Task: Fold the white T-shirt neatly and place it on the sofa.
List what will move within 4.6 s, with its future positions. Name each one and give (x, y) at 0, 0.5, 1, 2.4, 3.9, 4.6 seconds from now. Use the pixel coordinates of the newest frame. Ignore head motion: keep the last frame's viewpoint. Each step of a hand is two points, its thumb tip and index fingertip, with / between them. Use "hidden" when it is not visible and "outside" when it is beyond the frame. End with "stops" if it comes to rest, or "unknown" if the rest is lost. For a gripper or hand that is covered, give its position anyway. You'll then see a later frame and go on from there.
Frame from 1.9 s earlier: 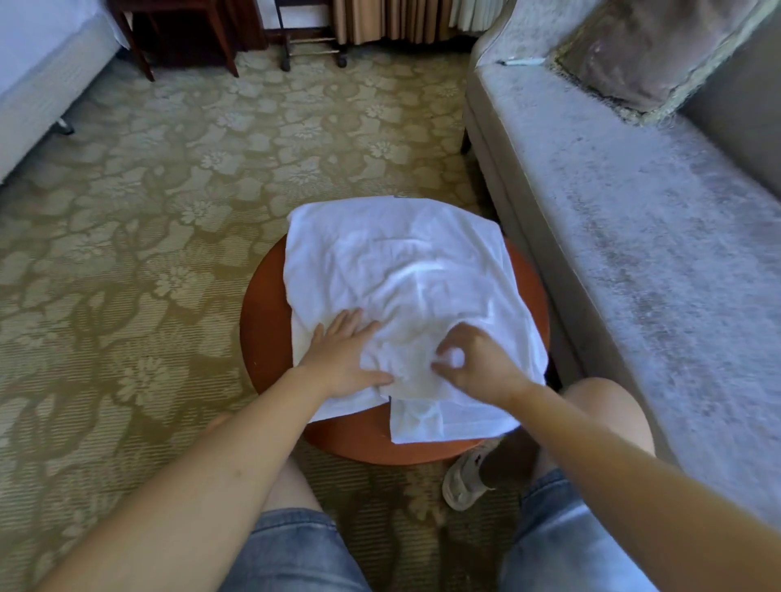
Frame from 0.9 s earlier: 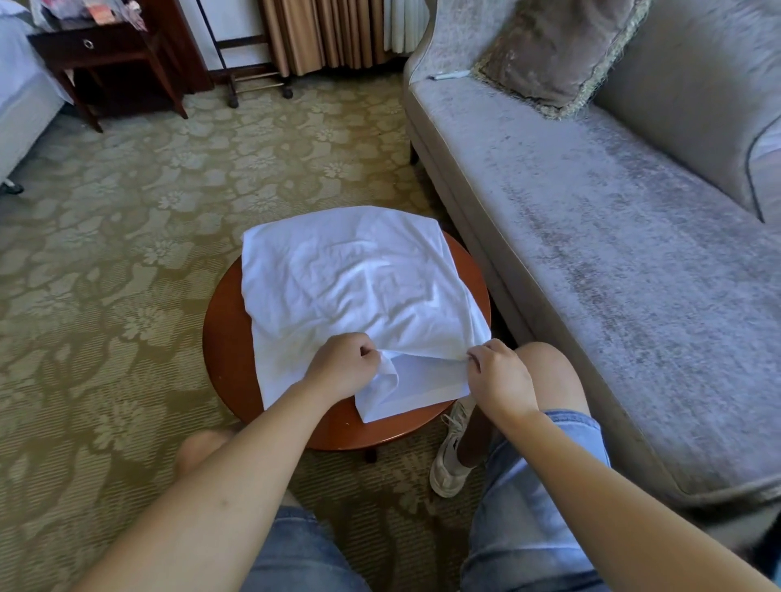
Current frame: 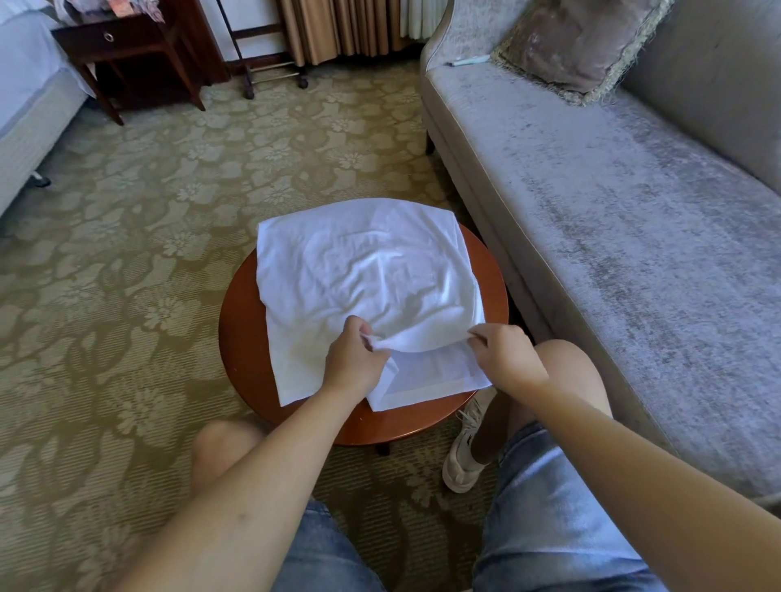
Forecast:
white T-shirt: (369, 288) (385, 292) (383, 287) (349, 267) (370, 272) (352, 257)
left hand: (382, 346)/(371, 336) (327, 377)/(320, 335) (332, 343)/(337, 365) (306, 289)/(316, 288) (280, 233)/(281, 261) (331, 288)/(339, 284)
right hand: (476, 336)/(475, 355) (542, 283)/(533, 274) (531, 279)/(517, 267) (369, 280)/(364, 285) (448, 244)/(439, 257) (344, 288)/(347, 300)

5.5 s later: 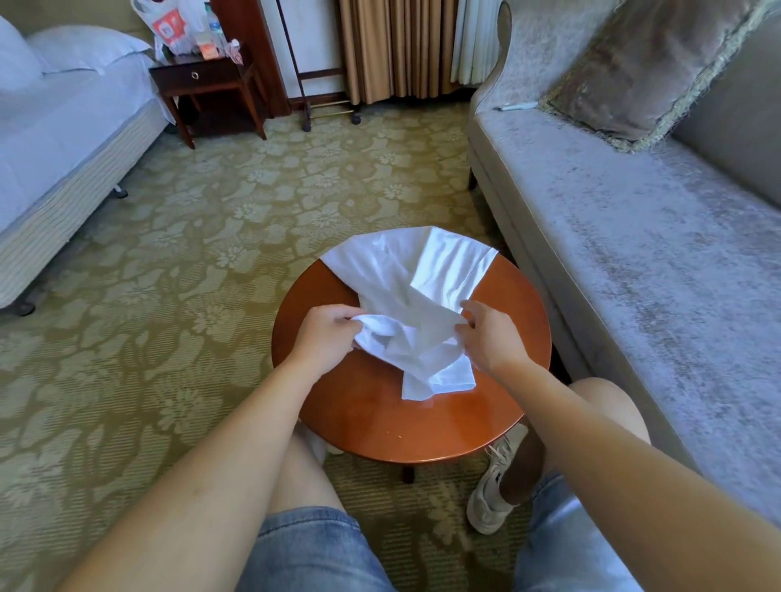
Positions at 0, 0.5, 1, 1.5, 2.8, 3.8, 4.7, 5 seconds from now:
white T-shirt: (411, 299) (415, 295) (410, 316) (402, 311) (417, 345) (416, 360) (413, 351) (418, 355)
left hand: (354, 323)/(369, 313) (251, 264)/(251, 245) (209, 356)/(229, 350) (180, 319)/(184, 321) (355, 363)/(341, 345) (379, 401)/(336, 370) (382, 343)/(351, 317) (388, 348)/(357, 321)
right hand: (464, 324)/(451, 317) (576, 274)/(561, 265) (639, 272)/(616, 257) (649, 255)/(625, 237) (497, 340)/(496, 328) (467, 382)/(488, 346) (426, 336)/(442, 307) (434, 338)/(451, 309)

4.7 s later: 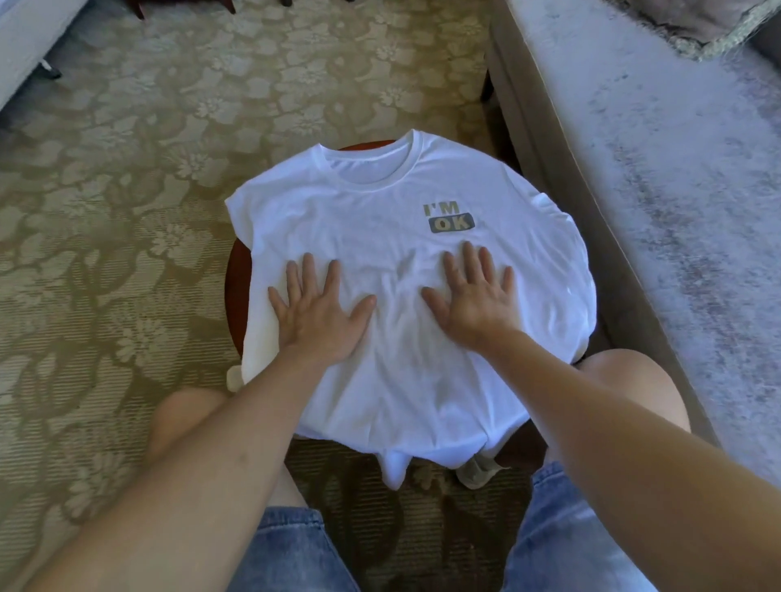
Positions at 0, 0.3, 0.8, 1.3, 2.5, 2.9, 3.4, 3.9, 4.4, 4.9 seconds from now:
white T-shirt: (409, 305) (414, 311) (426, 338) (421, 336) (424, 321) stops
left hand: (370, 294)/(330, 257) (377, 301)/(338, 263) (400, 350)/(358, 303) (276, 274)/(252, 259) (244, 195)/(241, 208) (262, 220)/(252, 218) (225, 198)/(236, 182) (245, 222)/(230, 194) (220, 256)/(217, 226) (218, 236)/(223, 246)
right hand: (427, 288)/(449, 251) (437, 291)/(460, 254) (461, 335)/(486, 293) (364, 288)/(392, 251) (368, 265)/(393, 233) (373, 260)/(396, 226) stops

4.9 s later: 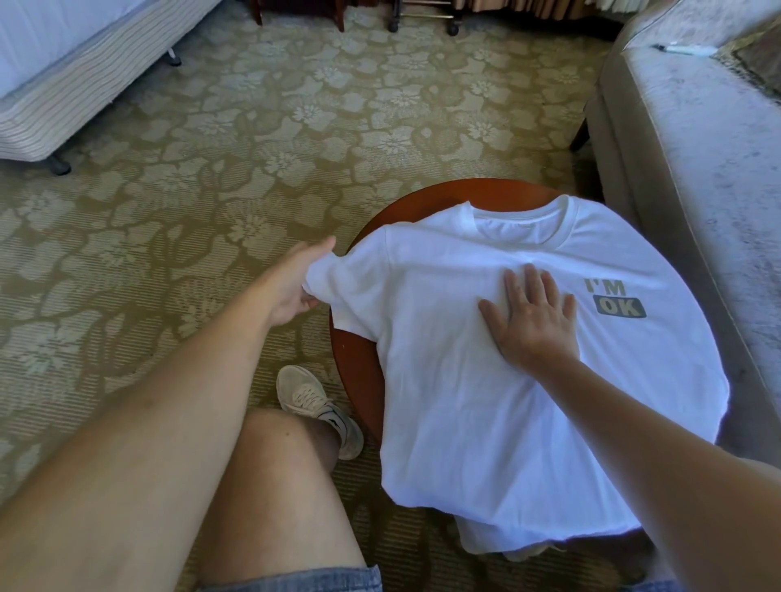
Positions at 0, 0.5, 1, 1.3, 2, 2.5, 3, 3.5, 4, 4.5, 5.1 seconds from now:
white T-shirt: (528, 376) (532, 380) (532, 380) (527, 367) (520, 345) (519, 347) (518, 348) (518, 345) (516, 341) (515, 334) (518, 359)
left hand: (338, 245)/(333, 255) (340, 272)/(285, 222) (326, 273)/(328, 247) (339, 256)/(315, 221) (322, 274)/(291, 218) (337, 272)/(309, 229) (328, 301)/(308, 235) (328, 254)/(331, 282) (336, 248)/(335, 234) (322, 256)/(301, 219) (297, 245)/(286, 184)
right hand: (485, 300)/(512, 269) (485, 300)/(512, 269) (485, 299)/(513, 268) (480, 285)/(508, 256) (467, 259)/(491, 232) (469, 258)/(494, 233) (469, 260)/(493, 233) (469, 259)/(493, 232) (468, 261)/(493, 232) (460, 255)/(483, 224) (446, 310)/(464, 268)

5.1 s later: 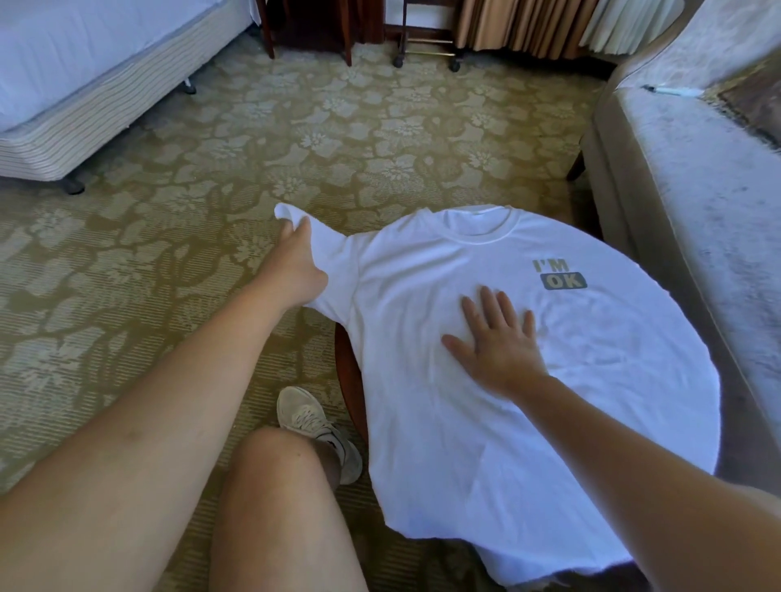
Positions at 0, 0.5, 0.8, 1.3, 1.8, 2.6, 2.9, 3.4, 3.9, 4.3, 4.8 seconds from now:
white T-shirt: (519, 385) (520, 382) (522, 384) (521, 384) (517, 386) (501, 399) (497, 392) (493, 395) (506, 391) (497, 384) (521, 387)
left hand: (306, 270)/(298, 212) (429, 306)/(388, 237) (380, 312)/(351, 263) (384, 329)/(384, 295) (398, 339)/(379, 298) (421, 358)/(385, 311) (416, 356)/(380, 311) (417, 357)/(379, 311) (558, 336)/(536, 295) (659, 347)/(641, 312) (669, 289)/(654, 266)
right hand: (448, 335)/(466, 294) (448, 334)/(467, 293) (448, 334)/(467, 293) (448, 334)/(467, 294) (445, 333)/(467, 292) (521, 361)/(549, 325) (540, 370)/(571, 337) (537, 379)/(569, 346) (634, 351)/(668, 331) (715, 352)/(722, 355) (703, 354)/(701, 369)

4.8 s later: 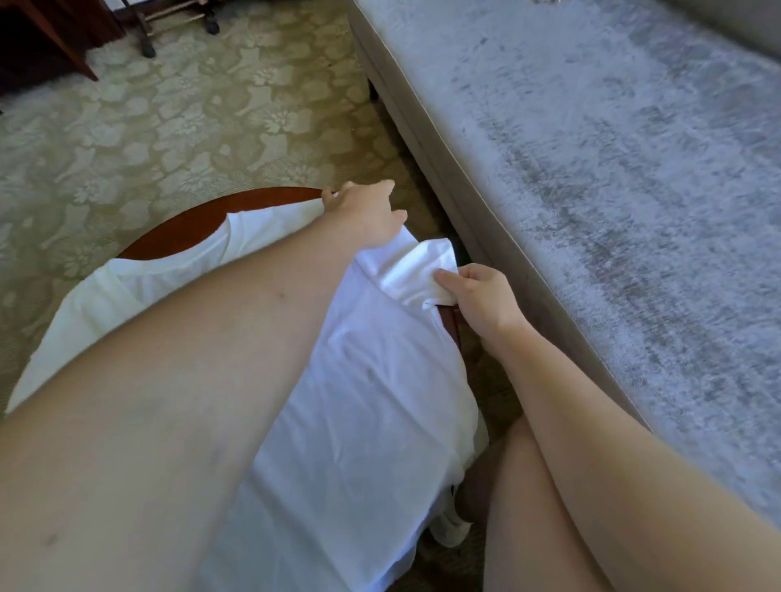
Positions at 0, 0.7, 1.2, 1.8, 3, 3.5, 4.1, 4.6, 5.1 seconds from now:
white T-shirt: (281, 409) (283, 395) (253, 417) (256, 424) (252, 433) (254, 430) (268, 395) (259, 398) (259, 398)
left hand: (399, 208)/(384, 186) (377, 177)/(369, 163) (281, 297)/(258, 272) (275, 306)/(261, 292) (263, 303)/(243, 275) (107, 404)/(53, 388) (128, 337)/(80, 320) (116, 344)/(69, 329) (101, 346)/(54, 333)
right hand: (434, 272)/(444, 286) (446, 279)/(463, 295) (422, 265)/(444, 245) (432, 247)/(445, 206) (309, 349)/(335, 287) (323, 325)/(347, 269) (334, 287)/(362, 239) (316, 292)/(340, 240) (311, 286)/(341, 237)

